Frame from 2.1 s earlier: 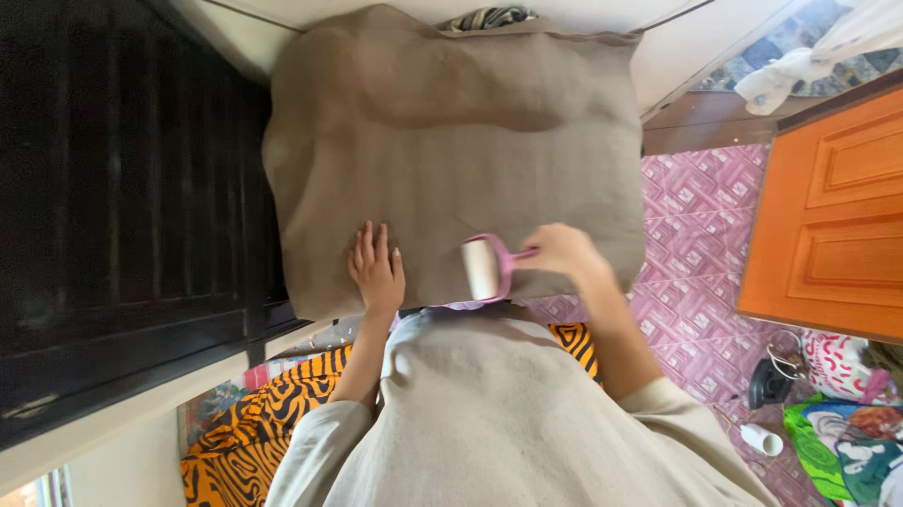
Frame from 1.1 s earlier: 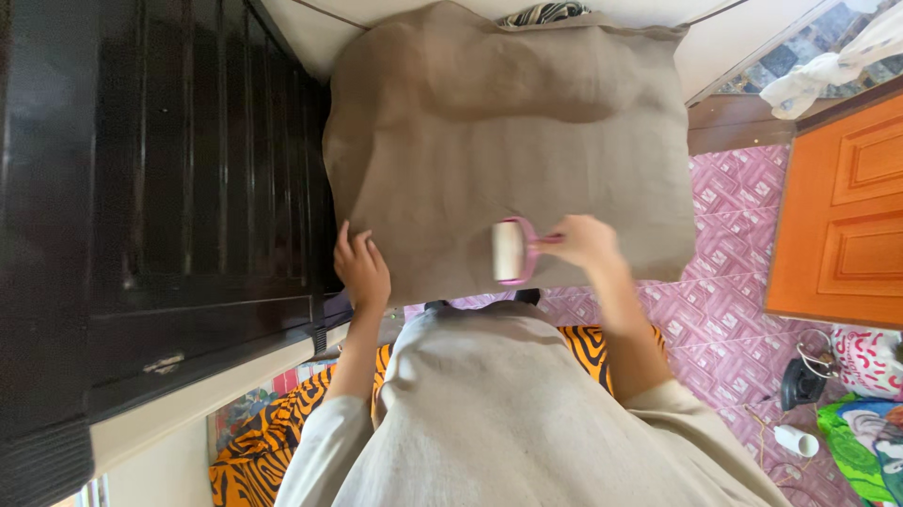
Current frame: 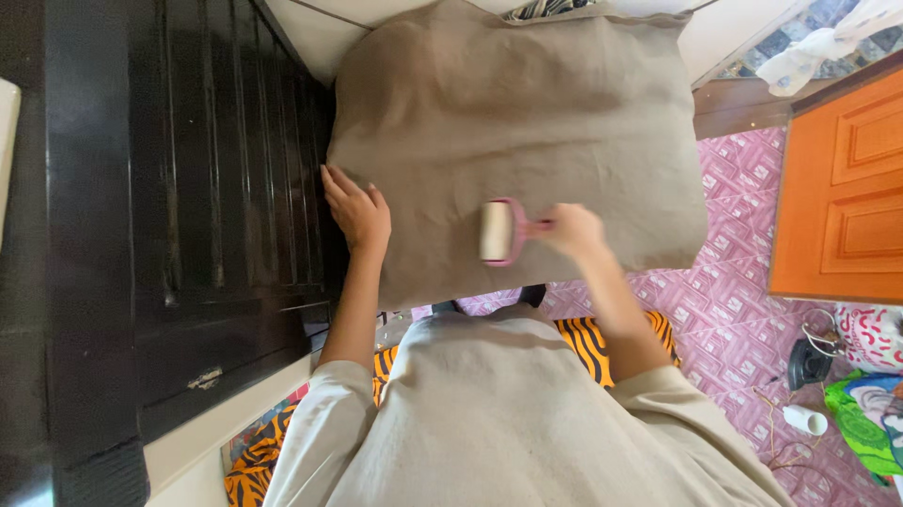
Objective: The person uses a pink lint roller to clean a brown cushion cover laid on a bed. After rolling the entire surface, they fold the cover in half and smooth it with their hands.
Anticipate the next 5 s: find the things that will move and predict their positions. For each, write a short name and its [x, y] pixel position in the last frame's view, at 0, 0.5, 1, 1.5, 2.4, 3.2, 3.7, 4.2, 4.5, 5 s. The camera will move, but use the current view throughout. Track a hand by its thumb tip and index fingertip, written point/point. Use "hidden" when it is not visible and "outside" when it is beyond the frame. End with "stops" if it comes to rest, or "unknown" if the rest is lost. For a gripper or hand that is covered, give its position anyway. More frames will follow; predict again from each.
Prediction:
pink lint roller: [511, 231] [490, 222] [548, 219] [427, 248] [514, 238] [470, 145] [509, 259] [515, 140] [522, 217] [566, 165]
left hand: [369, 185]/[330, 164] [412, 239]/[401, 214] [410, 268]/[387, 243] [404, 262]/[391, 238] [416, 268]/[401, 238] [448, 260]/[439, 228] [445, 256]/[436, 224] stops
right hand: [522, 234]/[540, 228] [503, 221]/[514, 214] [555, 218]/[570, 211] [437, 250]/[451, 248] [526, 243]/[537, 227] [480, 185]/[477, 147] [511, 272]/[513, 269] [514, 171]/[522, 143] [528, 229]/[534, 229] [558, 194]/[571, 170]

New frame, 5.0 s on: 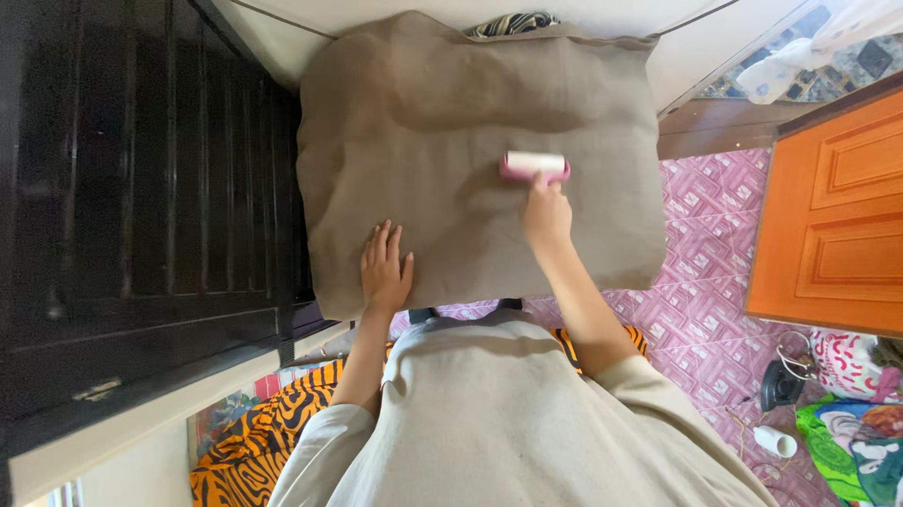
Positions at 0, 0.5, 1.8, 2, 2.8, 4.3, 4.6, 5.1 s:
pink lint roller: [536, 170] [560, 245] [590, 153] [594, 160] [636, 136] [643, 244] [650, 248] [479, 265]
right hand: [528, 199]/[542, 175] [566, 254]/[567, 250] [584, 189]/[596, 156] [591, 189]/[598, 166] [630, 162]/[640, 136] [668, 264]/[680, 219] [666, 244]/[675, 242] [490, 263]/[501, 259]

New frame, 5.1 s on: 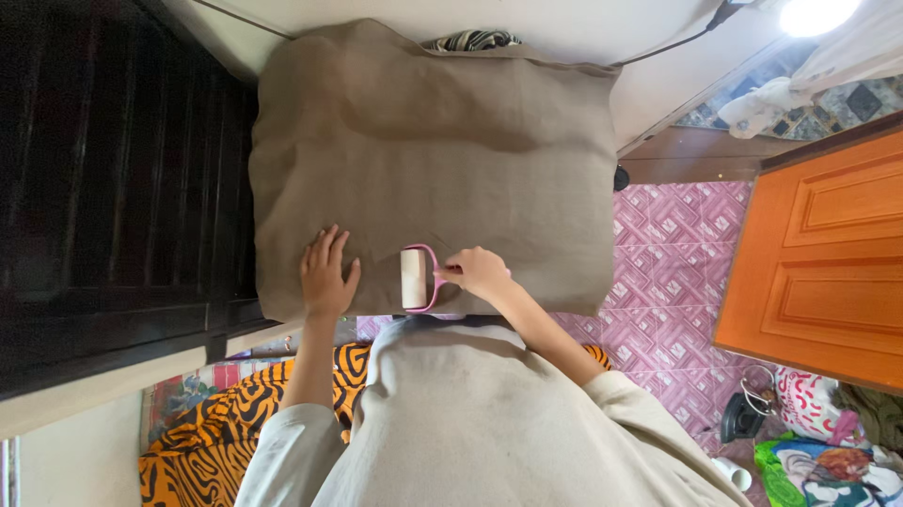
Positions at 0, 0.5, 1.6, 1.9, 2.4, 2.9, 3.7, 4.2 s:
pink lint roller: [427, 277] [536, 282] [400, 284] [394, 271] [372, 174] [382, 203] [390, 220] [407, 215]
left hand: [356, 262]/[344, 233] [352, 269]/[341, 241] [327, 258]/[322, 233] [326, 258]/[317, 230] stops
right hand: [437, 276]/[451, 273] [550, 283]/[561, 284] [409, 299]/[421, 275] [399, 293]/[393, 276] [373, 205]/[377, 177] [377, 220]/[376, 214] [397, 227]/[403, 219] [408, 226]/[413, 224]

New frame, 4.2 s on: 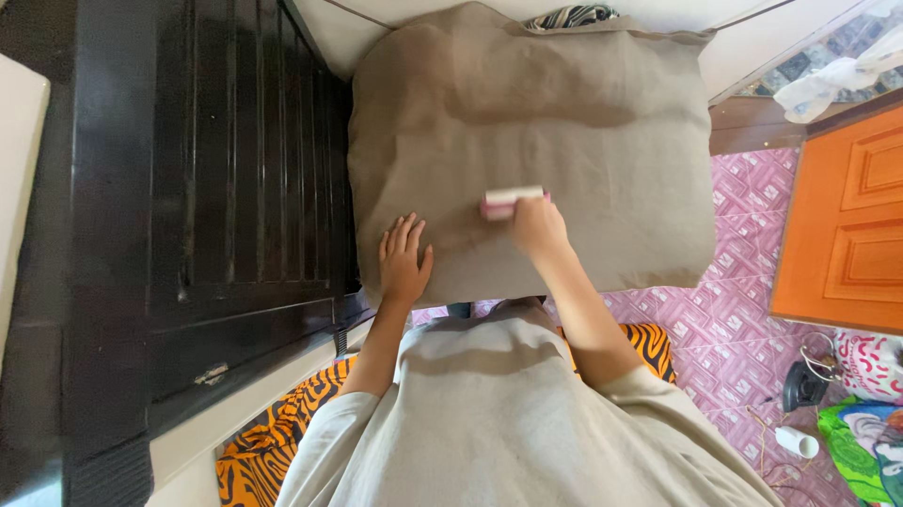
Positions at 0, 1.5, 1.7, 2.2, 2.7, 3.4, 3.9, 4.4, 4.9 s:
pink lint roller: [515, 201] [561, 149] [567, 180] [602, 202] [631, 218] [662, 169] [681, 222] [698, 190] [733, 188]
left hand: [429, 249]/[421, 222] [424, 252]/[421, 227] [455, 247]/[439, 225] [521, 252]/[508, 218] [523, 250]/[511, 215] stops
right hand: [518, 213]/[520, 210] [556, 170]/[562, 158] [566, 196]/[569, 194] [601, 212]/[606, 212] [632, 231]/[635, 233] [656, 200]/[666, 173] [671, 242]/[681, 231] [691, 215]/[699, 194] [716, 217]/[735, 195]

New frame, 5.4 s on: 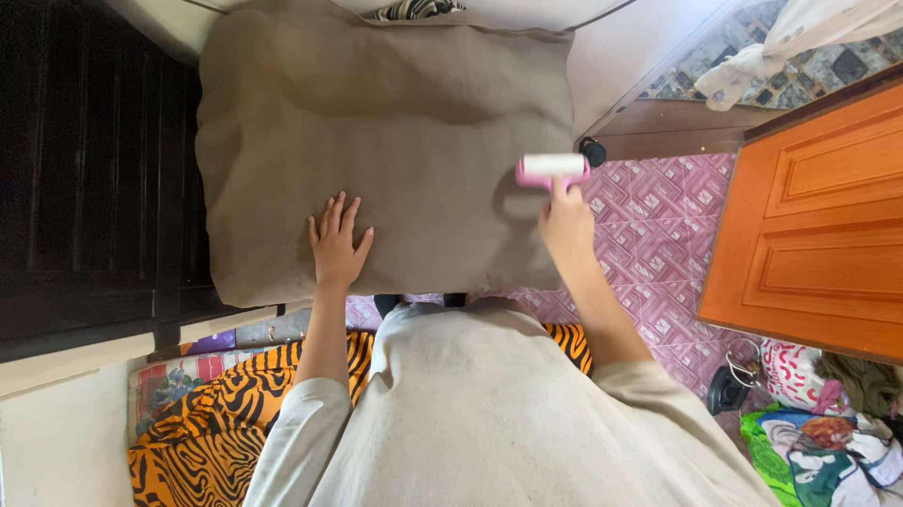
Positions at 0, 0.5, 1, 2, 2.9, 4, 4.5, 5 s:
pink lint roller: [553, 173] [565, 238] [425, 259] [382, 256] [427, 244] [277, 159] [325, 232] [336, 162]
left hand: [370, 232]/[356, 200] [367, 229]/[353, 198] [365, 230]/[351, 199] [338, 240]/[338, 214] [257, 254]/[247, 235] [207, 160]/[191, 142] [261, 208]/[244, 176] [263, 208]/[245, 176]
right hand: [550, 206]/[557, 175] [577, 244]/[589, 234] [429, 258]/[445, 250] [382, 260]/[397, 257] [429, 245]/[445, 244] [284, 200]/[278, 164] [306, 249]/[309, 243] [330, 189]/[335, 165]

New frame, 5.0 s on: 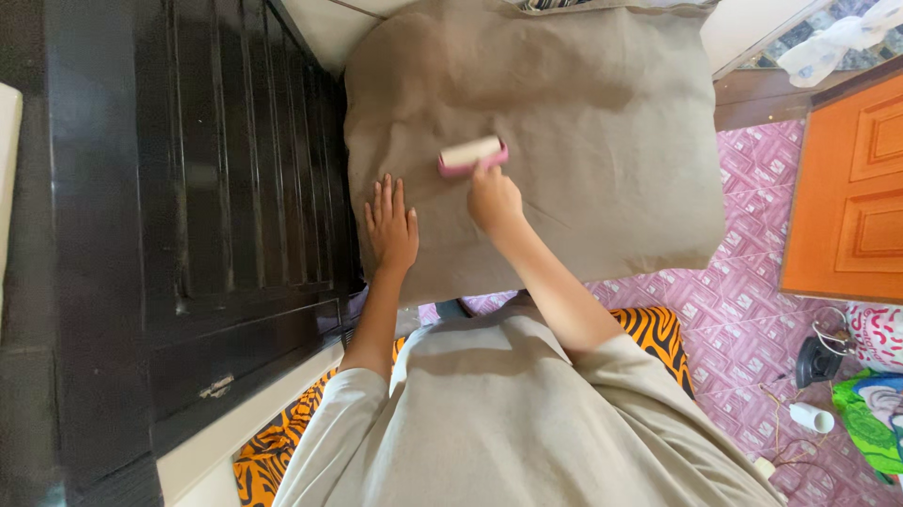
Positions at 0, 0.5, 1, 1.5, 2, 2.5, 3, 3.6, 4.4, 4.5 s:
pink lint roller: [474, 159] [548, 242] [593, 98] outside [528, 5] [520, 6] stops
brown cushion cover: [533, 146] [533, 146] [533, 146] [533, 146] [533, 146] [533, 146] [533, 146] [507, 144] [502, 123] [509, 119]
left hand: [413, 211]/[397, 180] [409, 213]/[393, 182] [465, 230]/[453, 200] [462, 226]/[448, 197] [459, 229]/[444, 200] [463, 247]/[445, 212] [392, 303]/[400, 281] [413, 274]/[390, 256] [351, 218]/[346, 210] [350, 219]/[351, 213]
right hand: [479, 187]/[482, 163] [566, 253]/[572, 241] [608, 141]/[621, 124] [570, 32]/[579, 9] [562, 40]/outside [495, 237]/[481, 203] [530, 260]/[539, 220] [550, 259]/[547, 220] [753, 171]/[753, 166] [758, 160]/[752, 160]

